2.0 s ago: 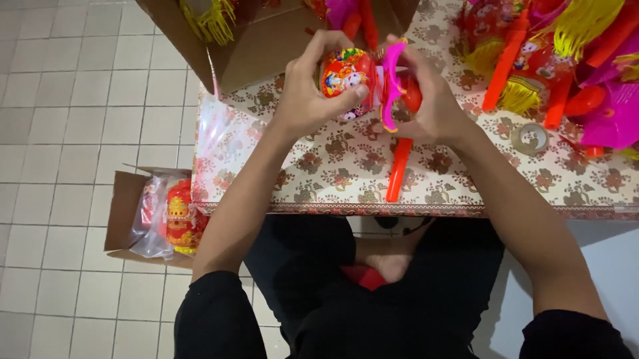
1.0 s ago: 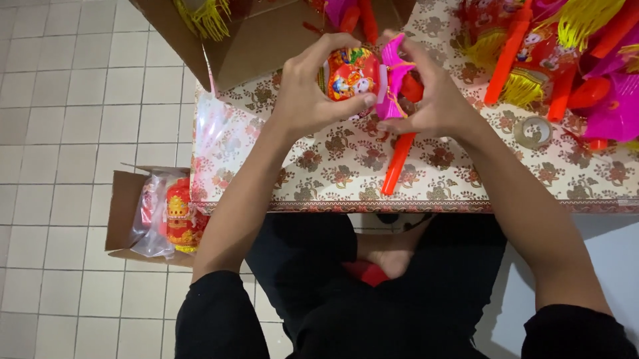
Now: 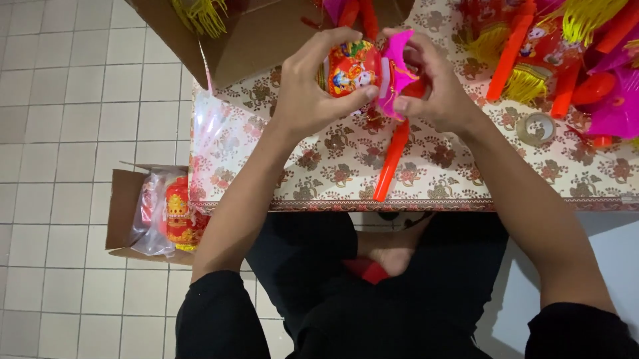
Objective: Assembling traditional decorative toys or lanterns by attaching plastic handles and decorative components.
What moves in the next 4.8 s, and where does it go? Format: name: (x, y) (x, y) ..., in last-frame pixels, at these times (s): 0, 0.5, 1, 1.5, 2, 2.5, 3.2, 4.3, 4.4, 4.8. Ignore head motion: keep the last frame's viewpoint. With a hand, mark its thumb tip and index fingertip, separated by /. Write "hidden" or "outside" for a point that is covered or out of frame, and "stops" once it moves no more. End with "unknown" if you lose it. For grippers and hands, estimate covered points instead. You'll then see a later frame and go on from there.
red lantern body with yellow fringe: (353, 70) (354, 68) (362, 58) (365, 55) (353, 73) (363, 77) (346, 52) (347, 53) (347, 56) (355, 64)
pink plastic lantern roof: (398, 74) (401, 79) (410, 72) (417, 65) (404, 79) (422, 62) (430, 51) (470, 31) (470, 33) (469, 40)
red plastic handle stick: (390, 164) (391, 150) (390, 144) (393, 139) (389, 142) (394, 139) (397, 133) (404, 117) (407, 116) (413, 118)
left hand: (375, 87)/(358, 35) (373, 84)/(359, 31) (343, 77)/(344, 24) (359, 85)/(338, 30) (340, 51)/(341, 37) (368, 102)/(362, 32) (373, 84)/(350, 14) (368, 83)/(347, 15) (370, 88)/(349, 16) (381, 99)/(355, 30)
right hand: (391, 103)/(387, 33) (383, 132)/(402, 42) (382, 113)/(412, 45) (381, 111)/(423, 40) (378, 106)/(406, 61) (389, 99)/(433, 36) (410, 99)/(455, 12) (446, 78)/(520, 13) (442, 70)/(536, 17) (434, 57)/(520, 26)

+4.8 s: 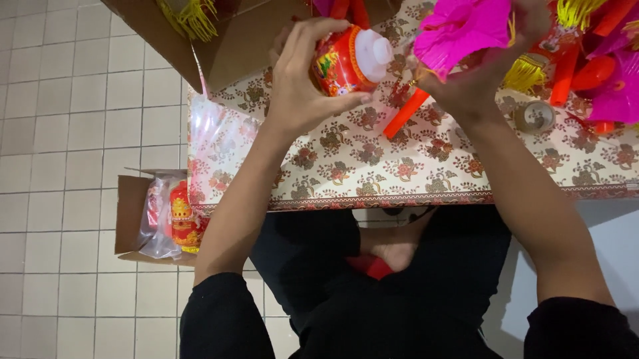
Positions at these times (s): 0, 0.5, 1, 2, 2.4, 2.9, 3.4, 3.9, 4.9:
red lantern body with yellow fringe: (344, 61) (344, 64) (342, 63) (343, 61) (349, 67) (344, 70) (355, 56) (364, 56) (355, 54)
pink plastic lantern roof: (461, 30) (447, 36) (447, 33) (410, 56) (403, 64) (397, 74) (410, 54) (419, 50) (404, 53)
red plastic handle stick: (407, 112) (412, 108) (412, 108) (388, 132) (386, 135) (383, 138) (382, 142) (386, 139) (379, 147)
left hand: (373, 94)/(343, 25) (374, 97)/(342, 28) (371, 93)/(339, 26) (382, 96)/(356, 28) (388, 105)/(365, 36) (373, 115)/(352, 32) (342, 97)/(335, 15) (364, 102)/(337, 12) (343, 74)/(336, 15)
right hand: (428, 49)/(511, 12) (426, 39)/(484, 15) (435, 35)/(482, 10) (379, 91)/(419, 34) (376, 102)/(402, 40) (374, 100)/(385, 56) (384, 105)/(413, 26) (402, 102)/(411, 13) (379, 95)/(410, 13)

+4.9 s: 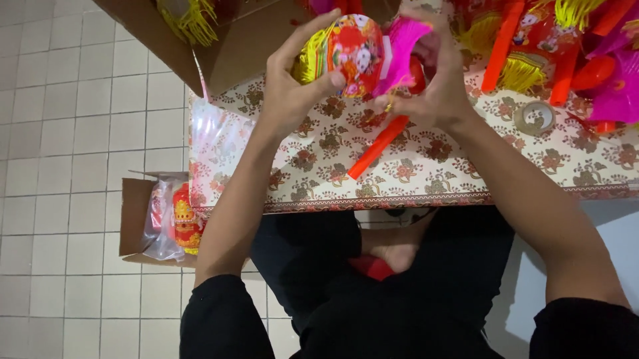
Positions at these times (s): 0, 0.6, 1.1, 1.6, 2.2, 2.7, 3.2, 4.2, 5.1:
pink plastic lantern roof: (401, 54) (401, 62) (403, 56) (401, 56) (393, 67) (403, 58) (400, 60) stops
red plastic handle stick: (377, 148) (371, 150) (370, 149) (375, 150) (371, 147) (361, 151) stops
left hand: (340, 75)/(332, 17) (338, 79)/(335, 19) (346, 92)/(343, 26) (348, 83)/(336, 23) (332, 63)/(329, 24) (353, 95)/(346, 39) (344, 80)/(335, 37) (348, 91)/(338, 30) (344, 73)/(337, 29)
right hand: (377, 96)/(406, 14) (379, 105)/(404, 20) (388, 104)/(403, 8) (380, 101)/(401, 15) (366, 101)/(394, 40) (396, 82)/(390, 27) (377, 103)/(405, 28) (376, 114)/(397, 26) (376, 103)/(396, 23)

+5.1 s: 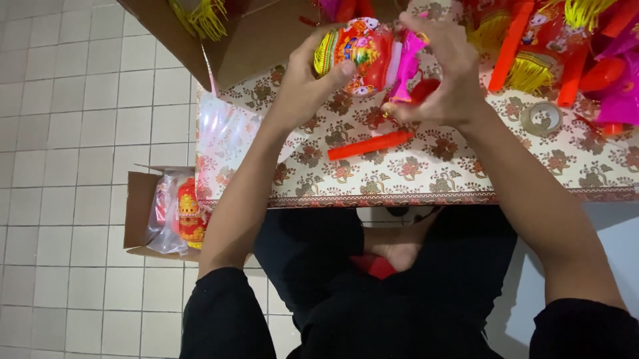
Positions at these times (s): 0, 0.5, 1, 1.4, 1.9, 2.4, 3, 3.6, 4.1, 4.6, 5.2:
red lantern body with yellow fringe: (363, 56) (374, 63) (369, 58) (375, 66) (365, 60) (361, 61) (337, 39) (322, 31) (317, 22) (382, 49) (362, 50)
pink plastic lantern roof: (408, 62) (417, 64) (416, 60) (420, 71) (413, 66) (411, 68) (384, 37) (354, 13) outside outside (372, 5)
red plastic handle stick: (369, 146) (369, 146) (369, 146) (369, 146) (362, 154) (361, 152) (366, 130) (373, 116) (428, 68) (450, 58) (453, 78)
left hand: (354, 69)/(347, 26) (365, 108)/(363, 30) (366, 97)/(354, 26) (383, 107)/(377, 49) (364, 95)/(352, 21) (364, 99)/(351, 27) (327, 51)/(319, 40) (298, 30)/(325, 19) (276, 29)/(320, 4) (358, 63)/(348, 33) (382, 78)/(335, 30)
right hand: (385, 100)/(407, 20) (419, 74)/(407, 64) (396, 102)/(412, 20) (421, 62)/(407, 59) (382, 110)/(411, 31) (389, 103)/(412, 19) (416, 48)/(399, 21) (423, 34)/(384, 50) (427, 36)/(414, 17) (429, 35)/(429, 46) (434, 28)/outside

